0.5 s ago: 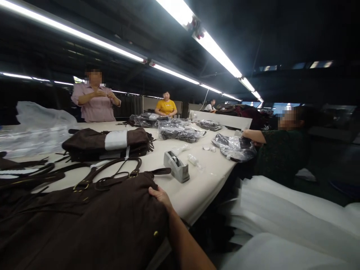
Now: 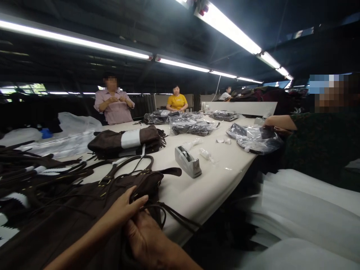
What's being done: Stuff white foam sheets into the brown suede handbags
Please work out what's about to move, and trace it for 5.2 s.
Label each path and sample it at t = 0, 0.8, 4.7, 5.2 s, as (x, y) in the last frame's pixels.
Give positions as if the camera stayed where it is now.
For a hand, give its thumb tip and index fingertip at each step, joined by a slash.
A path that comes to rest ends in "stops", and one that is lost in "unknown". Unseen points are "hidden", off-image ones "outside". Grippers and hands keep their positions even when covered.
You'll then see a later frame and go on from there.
brown suede handbag: (84, 221) (91, 231) (89, 244) (97, 232)
left hand: (143, 194)/(140, 188) (141, 182)/(143, 180) unknown
right hand: (121, 228)/(120, 205) (150, 209)/(145, 194) (140, 215)/(150, 195) (130, 235)/(145, 210)

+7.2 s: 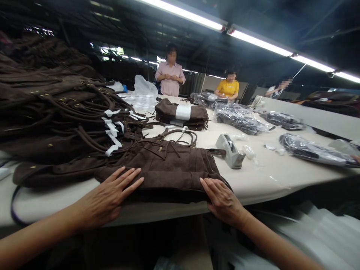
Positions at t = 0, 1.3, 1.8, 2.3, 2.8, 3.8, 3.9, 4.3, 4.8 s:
brown suede handbag: (163, 171) (172, 144) (164, 170) (162, 169) (156, 170) (150, 169) (150, 170) (154, 173) (162, 176)
right hand: (212, 198)/(200, 181) (231, 151)/(228, 155) (213, 191)/(206, 190) (213, 158)/(217, 157) (184, 175)/(178, 158) (158, 169)/(159, 167) (157, 170)/(155, 165) (159, 178)/(161, 183) (156, 201)/(155, 203)

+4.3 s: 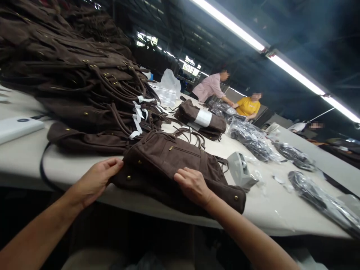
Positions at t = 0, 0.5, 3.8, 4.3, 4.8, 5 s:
brown suede handbag: (174, 171) (178, 175) (187, 165) (185, 158) (188, 167) (177, 161)
left hand: (130, 163)/(127, 168) (146, 199)/(164, 180) (136, 158)/(157, 154) (141, 195)/(157, 171) (191, 189)/(204, 179) (185, 192)/(198, 186)
right hand: (177, 178)/(178, 183) (168, 199)/(166, 201) (225, 202)/(215, 187) unknown

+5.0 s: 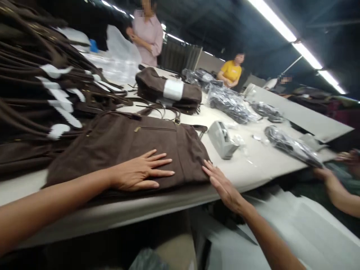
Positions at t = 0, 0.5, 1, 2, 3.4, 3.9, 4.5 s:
brown suede handbag: (138, 154) (139, 149) (137, 154) (136, 152) (157, 140) (166, 144) (173, 146)
left hand: (157, 187)/(173, 175) (153, 186)/(169, 177) (153, 186)/(169, 175) (150, 187)/(166, 175) (199, 138)/(195, 132) (197, 140)/(191, 135) (194, 127)/(187, 126)
right hand: (208, 180)/(200, 168) (181, 173)/(181, 158) (201, 158)/(210, 152) (202, 154)/(205, 160) (192, 145)/(190, 138) (198, 146)/(195, 146) (192, 144)/(190, 151)

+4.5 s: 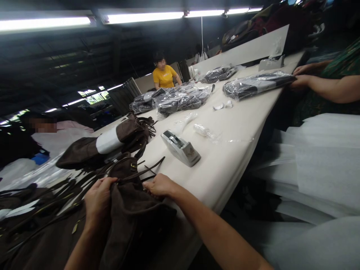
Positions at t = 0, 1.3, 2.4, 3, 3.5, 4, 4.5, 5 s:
brown suede handbag: (104, 225) (87, 239) (84, 252) (71, 258) (82, 261) (79, 269) outside (105, 262)
left hand: (116, 178)/(115, 180) (136, 179)/(131, 168) (144, 168)/(146, 170) (146, 165)/(143, 168) (149, 160)/(145, 163) unknown
right hand: (144, 185)/(148, 195) (146, 175)/(145, 174) unknown

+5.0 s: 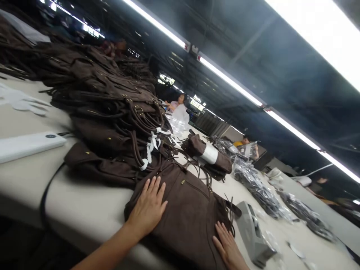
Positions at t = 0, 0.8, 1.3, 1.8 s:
left hand: (164, 200)/(165, 183) (152, 185)/(154, 184) (146, 195)/(149, 198) (150, 205)/(152, 215)
right hand: (215, 238)/(214, 226) (174, 169)/(168, 167) (165, 170)/(162, 172) (177, 170)/(172, 173)

